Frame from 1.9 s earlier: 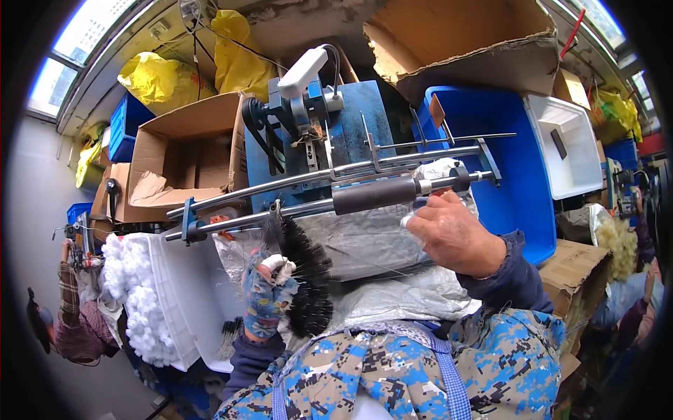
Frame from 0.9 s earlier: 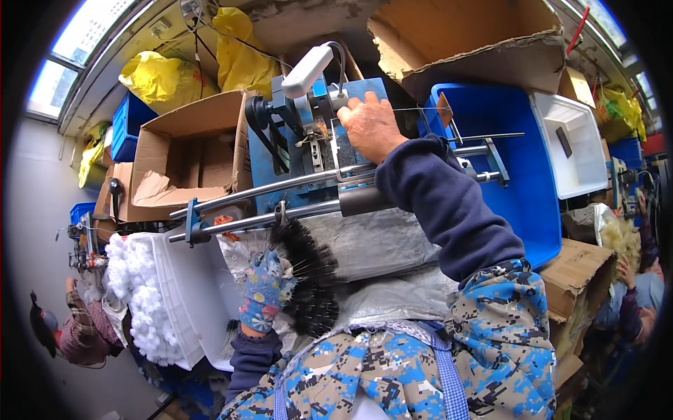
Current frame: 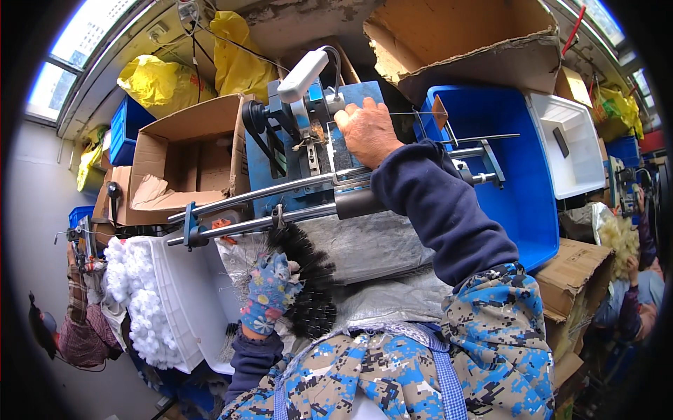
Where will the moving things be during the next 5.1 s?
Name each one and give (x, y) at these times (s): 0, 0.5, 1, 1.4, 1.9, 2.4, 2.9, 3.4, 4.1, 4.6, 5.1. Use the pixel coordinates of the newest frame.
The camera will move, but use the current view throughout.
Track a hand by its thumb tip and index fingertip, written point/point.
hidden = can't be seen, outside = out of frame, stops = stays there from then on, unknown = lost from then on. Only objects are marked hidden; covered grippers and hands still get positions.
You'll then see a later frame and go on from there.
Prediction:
sliding carriage with grey grip: (374, 199) (374, 199) (374, 199) (376, 198) (320, 208) (376, 197) stops
thin wire brush: (391, 113) (391, 113) (352, 119) (356, 117) (316, 124) (357, 116) hidden hidden hidden hidden hidden
thin wire brush: hidden hidden hidden hidden hidden hidden hidden (380, 110) (393, 113) (391, 113) (356, 117)
left hand: (294, 280)/(296, 269) (293, 278)/(295, 267) (295, 275)/(299, 268) (311, 273)/(315, 266) (299, 277)/(303, 270) (302, 274)/(304, 266) (304, 271)/(299, 261) (299, 280)/(296, 267) (297, 276)/(302, 262) (292, 270)/(295, 257) (287, 277)/(275, 259)
right hand: (351, 128)/(347, 125) (350, 128)/(345, 124) (355, 130)/(355, 113) (364, 153)/(372, 123) (314, 162)/(326, 127) (388, 115)/(387, 109) (384, 253)/(367, 241) (389, 126)/(377, 114) (352, 128)/(348, 124) (351, 126)/(345, 124) (364, 152)/(370, 120)

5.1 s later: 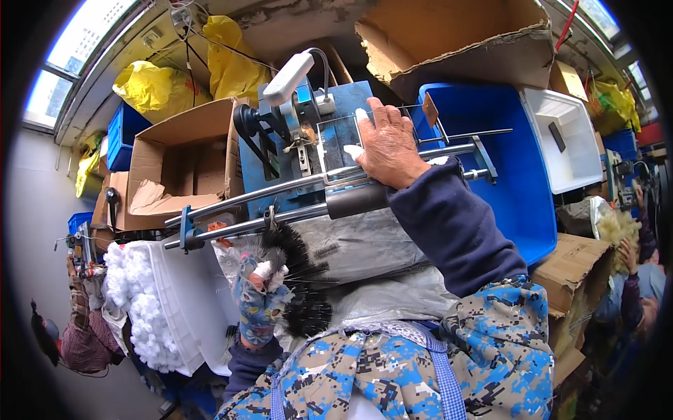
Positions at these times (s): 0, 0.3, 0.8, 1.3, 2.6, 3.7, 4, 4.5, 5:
sliding carriage with grey grip: (368, 199) (369, 199) (317, 210) (370, 199) (370, 199) (370, 199) (370, 199) (364, 201) (319, 210)
thin wire brush: (349, 118) (350, 117) (311, 125) (354, 117) hidden hidden hidden hidden hidden
thin wire brush: hidden hidden hidden hidden (397, 125) (381, 112) (388, 110) (345, 118) (311, 127)
left hand: (282, 278)/(271, 260) (300, 273)/(294, 259) (296, 281)/(289, 267) (297, 278)/(293, 265) (288, 274)/(286, 258) (292, 289)/(289, 278) (285, 285)/(284, 271) (288, 290)/(290, 278) (290, 278)/(292, 265)
right hand: (357, 153)/(363, 121) (359, 157)/(365, 124) (308, 165)/(319, 130) (387, 116)/(387, 104) (351, 128)/(346, 126) (339, 127)/(335, 127) (345, 127)/(345, 118) (350, 154)/(360, 121) (313, 164)/(323, 131)

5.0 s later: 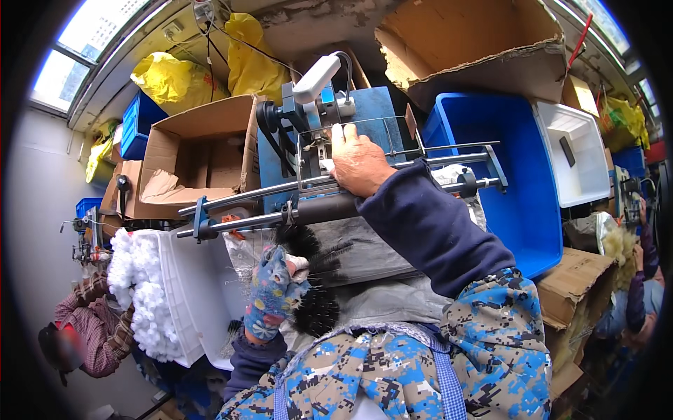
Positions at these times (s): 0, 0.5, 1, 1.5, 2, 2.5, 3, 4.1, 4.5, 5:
sliding carriage with grey grip: (333, 208) (383, 199) stops
thin wire brush: (328, 128) (368, 120) hidden hidden hidden hidden hidden hidden hidden hidden
thin wire brush: hidden hidden hidden (404, 116) (399, 117) (397, 116) (364, 121) (372, 140) hidden hidden
thin wire brush: hidden hidden hidden hidden hidden hidden hidden hidden (336, 223) (402, 117)
left hand: (300, 274)/(303, 260) (307, 275)/(300, 256) (328, 274)/(324, 257) (303, 282)/(302, 264) (302, 275)/(304, 259) (308, 266)/(310, 257) (305, 262)/(306, 252) (238, 261)/(234, 256) (319, 276)/(318, 257) (305, 282)/(300, 265)
right hand: (329, 164)/(340, 132) (401, 123)/(396, 119) (322, 263)/(311, 250) (363, 127)/(361, 127) (358, 130)/(355, 128) (353, 130)/(349, 129) (367, 158)/(377, 127) (415, 145)/(409, 149) (340, 244)/(325, 233) (361, 127)/(358, 124)

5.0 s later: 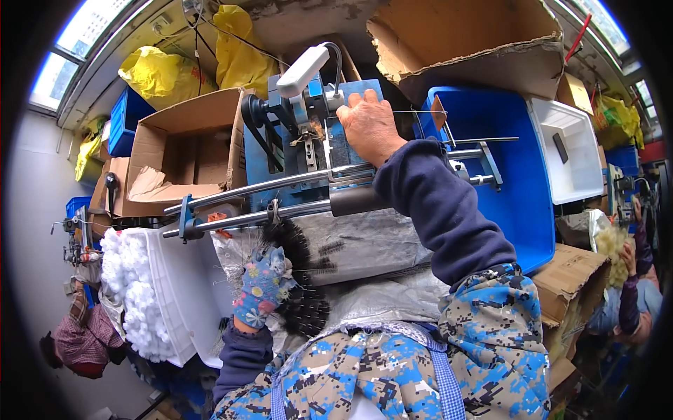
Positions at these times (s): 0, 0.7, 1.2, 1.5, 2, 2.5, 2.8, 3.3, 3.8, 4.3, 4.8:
sliding carriage with grey grip: (371, 197) (371, 197) (371, 197) (371, 197) (367, 198) (311, 208) (371, 198) stops
thin wire brush: (393, 111) (392, 113) (390, 113) (386, 110) (351, 115) (318, 120) (354, 116) (366, 192) hidden hidden hidden
thin wire brush: hidden hidden hidden hidden hidden hidden hidden hidden (377, 139) (389, 111) (390, 113)
left hand: (294, 280)/(288, 264) (296, 281)/(286, 260) (282, 273)/(280, 260) (290, 274)/(288, 267) (284, 271)/(282, 261) (286, 268)/(289, 258) (273, 265)/(273, 255) (245, 268)/(238, 258) (308, 265)/(307, 239) (302, 262)/(300, 248) (284, 273)/(282, 253)
right hand: (350, 121)/(348, 118) (348, 123)/(345, 121) (347, 122)/(342, 120) (341, 122)/(338, 120) (359, 154)/(367, 122) (305, 158)/(320, 132) (363, 150)/(372, 127) (408, 196)/(398, 193) (375, 153)/(362, 151) (346, 125)/(345, 122) (344, 126)/(343, 123)

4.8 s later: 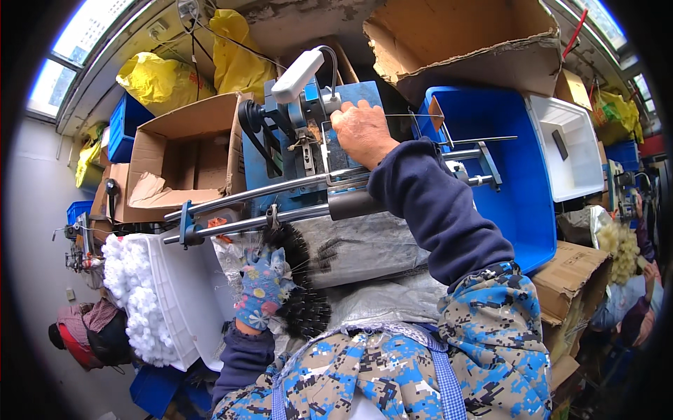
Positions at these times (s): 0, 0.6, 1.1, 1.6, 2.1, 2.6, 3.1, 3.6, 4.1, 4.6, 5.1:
sliding carriage with grey grip: (368, 202) (368, 202) (368, 202) (365, 202) (352, 204) (369, 201) (369, 201) (369, 201) (369, 201) (368, 201) (311, 211)
thin wire brush: (388, 114) (388, 115) (389, 111) (348, 119) (336, 122) (353, 130) hidden hidden hidden hidden hidden
thin wire brush: hidden hidden hidden hidden hidden hidden (345, 179) (388, 113) (385, 112) (351, 118) (318, 121)
left hand: (285, 277)/(282, 257) (293, 281)/(296, 269) (298, 282)/(300, 273) (303, 283)/(307, 269) (289, 282)/(291, 271) (274, 273)/(270, 263) (297, 279)/(295, 258) (279, 281)/(283, 269) (285, 275)/(288, 265) stops
right hand: (342, 128)/(341, 125) (341, 130)/(339, 127) (345, 127)/(344, 120) (353, 159)/(363, 128) (343, 162)/(351, 133) (398, 148)/(393, 147) (346, 196)/(328, 186) (346, 127)/(345, 123) (342, 126)/(340, 124) (358, 158)/(366, 126) (304, 165)/(316, 133)

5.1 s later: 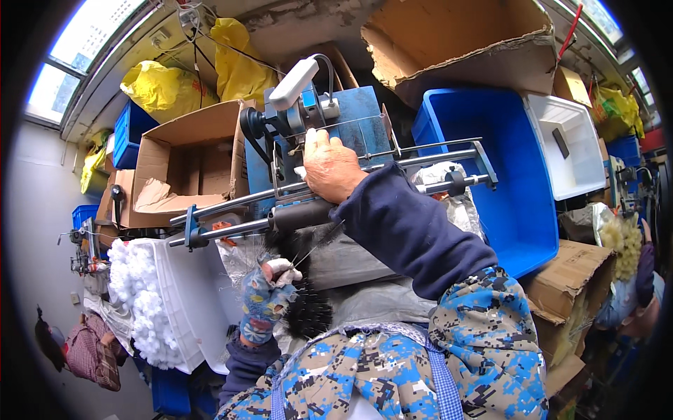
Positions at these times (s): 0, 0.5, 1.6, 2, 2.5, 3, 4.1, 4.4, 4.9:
sliding carriage with grey grip: (312, 214) (371, 203) (369, 205) (369, 205) (369, 205) (369, 205) (346, 207) (367, 202) (367, 202)
thin wire brush: (318, 127) (354, 122) hidden hidden hidden hidden hidden hidden hidden
thin wire brush: hidden hidden (402, 128) (390, 119) (389, 120) (384, 116) (332, 127) (353, 122) (326, 249)
left hand: (289, 273)/(288, 265) (288, 269)/(285, 261) (297, 271)/(299, 265) (299, 274)/(299, 267) (302, 274)/(301, 268) (305, 275)/(304, 267) (303, 279)/(305, 272) (304, 274)/(304, 268) (299, 280)/(299, 272)
right hand: (305, 169)/(316, 139) (382, 124)/(382, 113) (350, 129)/(347, 124) (347, 132)/(345, 130) (346, 131)/(346, 129) (341, 130)/(339, 127) (336, 167)/(344, 133) (378, 128)/(383, 112) (351, 258)/(342, 250)

